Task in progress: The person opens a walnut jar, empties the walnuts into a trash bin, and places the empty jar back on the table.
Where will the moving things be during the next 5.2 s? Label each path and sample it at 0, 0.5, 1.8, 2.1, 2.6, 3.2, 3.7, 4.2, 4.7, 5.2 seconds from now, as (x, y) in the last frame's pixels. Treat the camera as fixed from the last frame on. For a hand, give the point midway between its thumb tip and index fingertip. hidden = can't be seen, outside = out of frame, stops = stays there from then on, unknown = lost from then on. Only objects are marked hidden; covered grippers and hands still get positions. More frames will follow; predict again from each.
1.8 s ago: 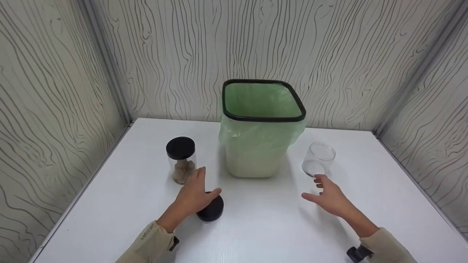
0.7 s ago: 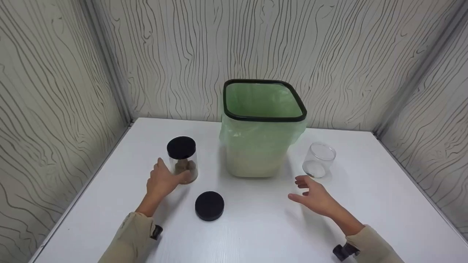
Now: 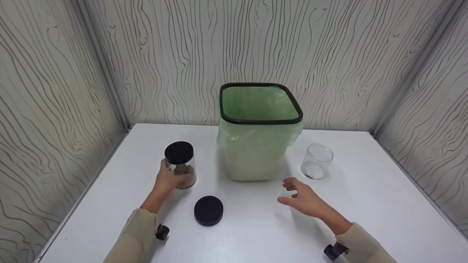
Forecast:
tall clear plastic jar: (181, 169) (182, 168) (224, 180) (235, 185) (247, 188) (256, 190) (260, 192) (263, 192) (263, 195) (263, 197)
black round jar lid: (179, 152) (180, 151) (234, 165) (249, 171) (262, 174) (273, 176) (277, 174) (279, 174) (280, 178) (281, 181)
bunch of walnuts: (184, 174) (183, 173) (218, 184) (232, 188) (242, 188) (251, 190) (257, 197) (260, 198) (261, 203) (260, 204)
left hand: (186, 173) (188, 173) (228, 184) (242, 190) (254, 192) (263, 194) (264, 195) (267, 195) (269, 202) (270, 202)
right hand: (286, 196) (277, 196) (270, 188) (269, 182) (272, 179) (273, 178) (277, 176) (279, 177) (278, 182) (280, 184)

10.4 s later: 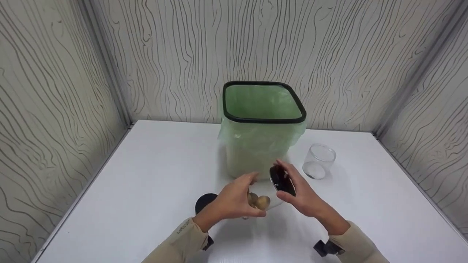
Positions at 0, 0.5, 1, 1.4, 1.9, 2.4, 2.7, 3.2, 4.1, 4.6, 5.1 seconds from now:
tall clear plastic jar: (263, 194) (263, 192) (263, 195) (262, 196) (259, 192) (253, 188) (250, 186) (246, 184) stops
black round jar lid: (283, 180) (282, 177) (283, 182) (283, 182) (286, 179) (294, 179) (300, 179) (306, 181) (315, 189) (317, 192) (319, 191)
bunch of walnuts: (259, 201) (259, 199) (259, 202) (258, 203) (255, 200) (248, 195) (245, 194) (241, 192) stops
left hand: (268, 199) (268, 197) (268, 200) (268, 202) (264, 198) (258, 193) (255, 192) (250, 190) stops
right hand: (281, 182) (282, 179) (282, 183) (283, 185) (285, 183) (293, 182) (298, 183) (305, 184) (313, 193) (315, 197) (317, 197)

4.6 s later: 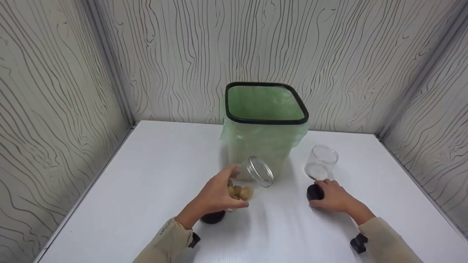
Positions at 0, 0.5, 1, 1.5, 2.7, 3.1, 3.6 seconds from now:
tall clear plastic jar: (246, 183) (247, 184) (248, 184) (247, 181) (241, 172) (237, 165) (226, 150)
bunch of walnuts: (241, 192) (241, 193) (242, 193) (241, 190) (235, 182) (230, 176) (220, 161)
left hand: (250, 191) (251, 191) (251, 191) (252, 188) (247, 181) (243, 175) (232, 158)
right hand: (317, 199) (319, 199) (318, 199) (317, 195) (316, 136) (311, 118) (304, 116)

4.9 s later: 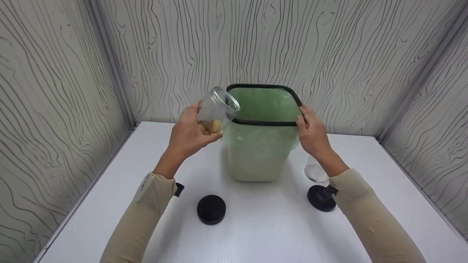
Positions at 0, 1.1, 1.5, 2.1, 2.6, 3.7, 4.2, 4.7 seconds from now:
tall clear plastic jar: (216, 113) (211, 104) (211, 102) (214, 101) (218, 99) (234, 98) (233, 92) (227, 89)
bunch of walnuts: (210, 127) (205, 114) (207, 112) (209, 110) hidden (242, 106) stops
left hand: (217, 124) (213, 112) (216, 110) (219, 109) (224, 105) (236, 100) (233, 95) (234, 94)

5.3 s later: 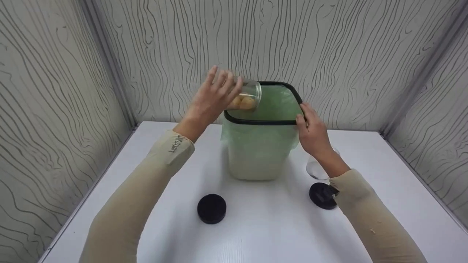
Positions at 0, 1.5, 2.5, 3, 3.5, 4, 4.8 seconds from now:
tall clear plastic jar: (234, 93) (226, 81) (228, 89) (215, 90) (205, 93) (198, 106) (187, 137)
left hand: (237, 93) (234, 89) (240, 96) (219, 96) (206, 103) (201, 117) (193, 144)

